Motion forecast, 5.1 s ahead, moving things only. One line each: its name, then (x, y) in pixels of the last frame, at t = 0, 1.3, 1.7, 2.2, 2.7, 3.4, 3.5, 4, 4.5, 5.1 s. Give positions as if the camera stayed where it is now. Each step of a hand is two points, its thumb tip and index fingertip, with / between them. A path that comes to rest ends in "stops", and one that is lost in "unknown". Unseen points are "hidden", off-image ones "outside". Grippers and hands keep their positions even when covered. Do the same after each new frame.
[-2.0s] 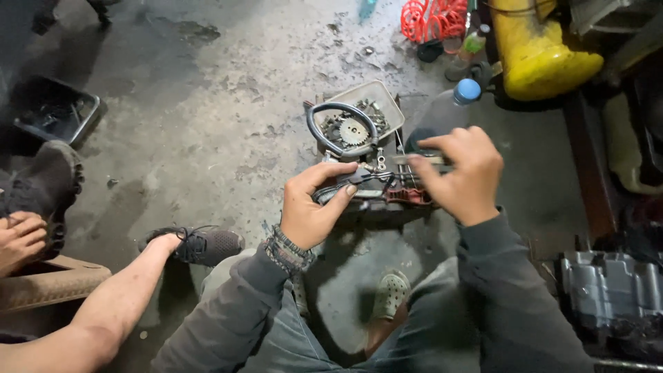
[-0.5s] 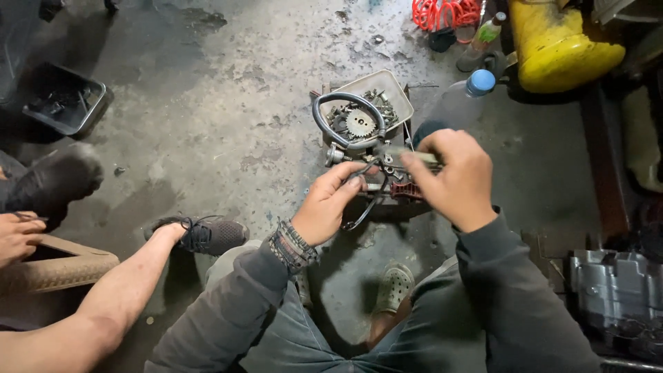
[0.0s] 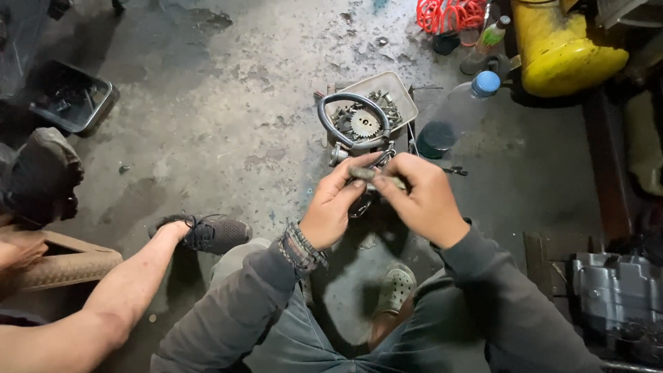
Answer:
black rubber gasket ring: (369, 189) (364, 164) (362, 192) (368, 196) (377, 177) (370, 174) (371, 170) (378, 169) (378, 171) (370, 160)
small worn cleaning brush: (377, 178) (384, 176) (384, 181) (383, 165) (426, 155) (407, 150) (394, 174) (411, 141) (421, 129) (377, 176)
left hand: (363, 179)/(377, 150) (366, 183)/(378, 150) (361, 195)/(384, 163) (365, 205)/(388, 198) (361, 196)/(385, 198) (363, 185)/(387, 154) (363, 187)/(385, 156) (360, 184)/(390, 162) (368, 172)/(387, 154) (352, 182)/(380, 145)
right hand: (376, 180)/(384, 180) (394, 177)/(387, 133) (387, 182)/(386, 143) (386, 177)/(360, 160) (405, 163)/(406, 161) (410, 153)/(424, 110) (398, 169)/(398, 131) (392, 151)/(379, 144) (400, 148)/(410, 125) (383, 177)/(395, 132)

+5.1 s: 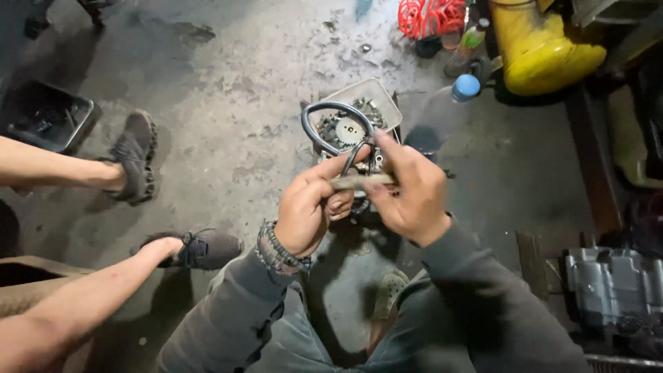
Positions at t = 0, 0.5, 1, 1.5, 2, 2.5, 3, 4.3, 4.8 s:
black rubber gasket ring: (354, 166) (354, 177) (350, 193) (350, 184) (342, 179) (353, 188) (362, 184) (351, 237) (364, 200)
small worn cleaning brush: (363, 181) (395, 140) (369, 178) (373, 154) (359, 196) (386, 170) (363, 202) (388, 199) (406, 181)
left hand: (338, 189)/(364, 149) (340, 193)/(370, 175) (347, 194)/(376, 172) (342, 203)/(367, 157) (335, 208)/(358, 146) (345, 218)/(374, 157) (349, 225)/(381, 168) (310, 193)/(394, 236) (344, 212)/(364, 211)
right hand: (369, 182)/(378, 135) (383, 149)/(375, 159) (394, 181)/(366, 146) (392, 160)/(383, 128) (378, 199)/(365, 166) (403, 161)/(404, 116) (362, 193)/(359, 153) (390, 184)/(352, 177) (394, 190)/(402, 206)

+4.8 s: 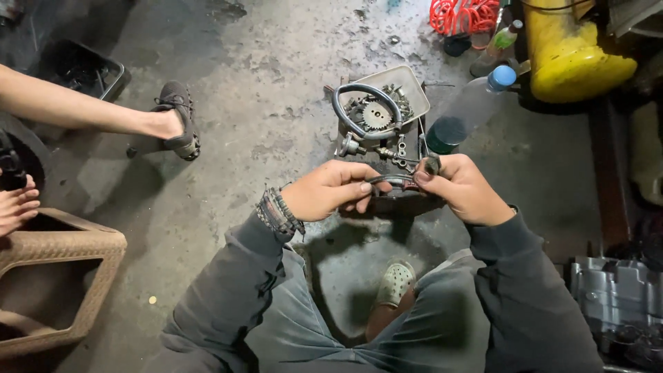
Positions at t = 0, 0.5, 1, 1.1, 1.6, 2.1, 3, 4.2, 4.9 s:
small worn cleaning brush: (431, 166) (394, 181) (394, 182) (404, 173) (432, 157) (449, 156) (416, 148) (408, 175) (412, 174)
left hand: (369, 189)/(388, 190) (373, 183)/(397, 174) (375, 185)/(399, 175) (373, 189)/(398, 171) (376, 196)/(403, 184) (369, 188)/(397, 176) (378, 191)/(401, 184) (372, 194)/(402, 169) (372, 199)/(403, 169)
right hand: (418, 174)/(423, 190) (409, 172)/(388, 155) (396, 179)/(389, 160) (406, 167)/(402, 149) (417, 155)/(421, 148) (444, 142)/(433, 145) (429, 141)/(421, 170) (412, 167)/(438, 170) (415, 170)/(442, 167)

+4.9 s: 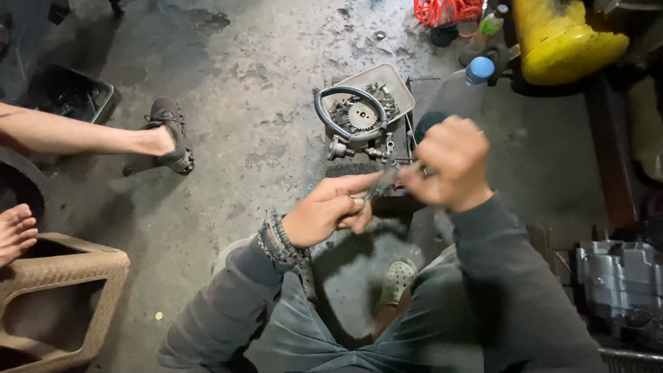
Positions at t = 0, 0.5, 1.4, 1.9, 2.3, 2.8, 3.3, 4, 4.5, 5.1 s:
black rubber gasket ring: (373, 190) (370, 187) (392, 187) (371, 199) (372, 183) (371, 188) (370, 186) (369, 192) (377, 185) (380, 180)
small worn cleaning brush: (396, 176) (427, 143) (426, 130) (367, 193) (372, 192) (384, 149) (410, 156) (387, 182) (409, 170) (417, 165)
left hand: (358, 205)/(388, 172) (348, 205)/(385, 176) (359, 203)/(390, 183) (350, 204)/(379, 161) (349, 198)/(375, 148) (346, 199)/(375, 147) (353, 188)/(374, 160) (368, 195)/(390, 185) (360, 191)/(384, 178) (355, 190)/(379, 171)
right hand: (397, 173)/(427, 166) (441, 127)/(438, 151) (446, 132)/(427, 163) (381, 189)/(402, 195) (382, 190)/(397, 195) (380, 162)/(368, 160) (385, 161)/(388, 168) (398, 172)/(389, 170) (420, 162)/(411, 158) (418, 155)/(419, 151)

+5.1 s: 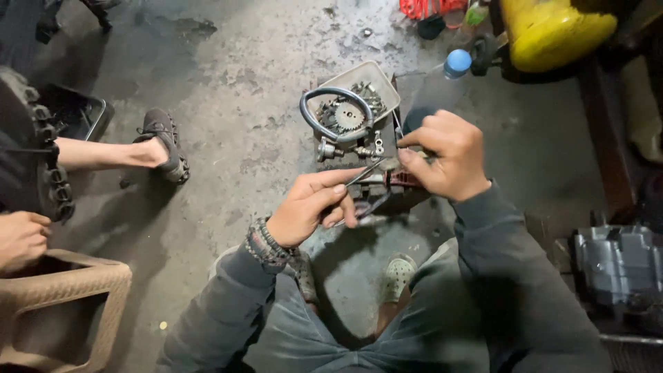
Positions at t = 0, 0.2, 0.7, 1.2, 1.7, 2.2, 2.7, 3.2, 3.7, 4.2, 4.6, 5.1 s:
black rubber gasket ring: (365, 178) (359, 186) (356, 193) (350, 180) (356, 179) (344, 161) (333, 158) (340, 171) (351, 202) (361, 180) (360, 181) (360, 197)
small worn cleaning brush: (399, 162) (373, 181) (364, 174) (376, 171) (384, 168) (375, 135) (336, 169) (353, 148) (384, 162) (395, 168) (391, 164) (377, 181)
left hand: (339, 190)/(363, 169) (348, 191)/(371, 171) (345, 180)/(363, 141) (336, 175)/(349, 128) (348, 180)/(372, 179) (351, 178)/(356, 130) (336, 178)/(340, 124) (340, 195)/(351, 131) (343, 220)/(383, 170) (362, 185)/(380, 186) (352, 189)/(377, 173) (351, 209)/(385, 188)
right hand: (399, 152)/(401, 147) (378, 172)/(376, 165) (360, 176)/(343, 141) (371, 183)/(360, 183) (394, 169)/(367, 157) (399, 150)/(374, 119) (366, 185)/(337, 164) (381, 162)/(353, 140) (378, 173)/(361, 135) (387, 177)/(384, 181) (402, 154)/(392, 165) (384, 175)/(382, 173)

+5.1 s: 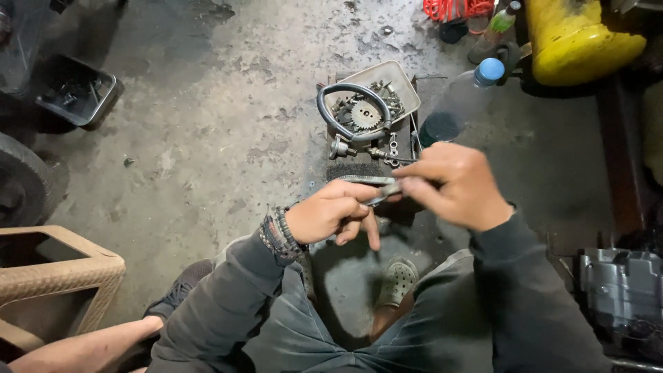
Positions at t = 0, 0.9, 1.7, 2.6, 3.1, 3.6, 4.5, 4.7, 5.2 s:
small worn cleaning brush: (394, 188) (413, 180) (383, 198) (389, 189) (403, 182) (394, 195) (414, 163) (402, 173) (405, 175)
left hand: (363, 213)/(400, 194) (358, 210)/(397, 187) (367, 213)/(400, 200) (365, 210)/(402, 196) (364, 213)/(399, 191) (362, 220)/(393, 219) (360, 219)/(400, 208) stops
right hand: (401, 182)/(399, 179) (422, 174)/(408, 169) (388, 193)/(379, 184) (393, 187)/(386, 176) (404, 180)/(397, 163) (393, 192)/(385, 172) (429, 155)/(396, 149) (403, 184)/(396, 188) (396, 195)/(395, 200)

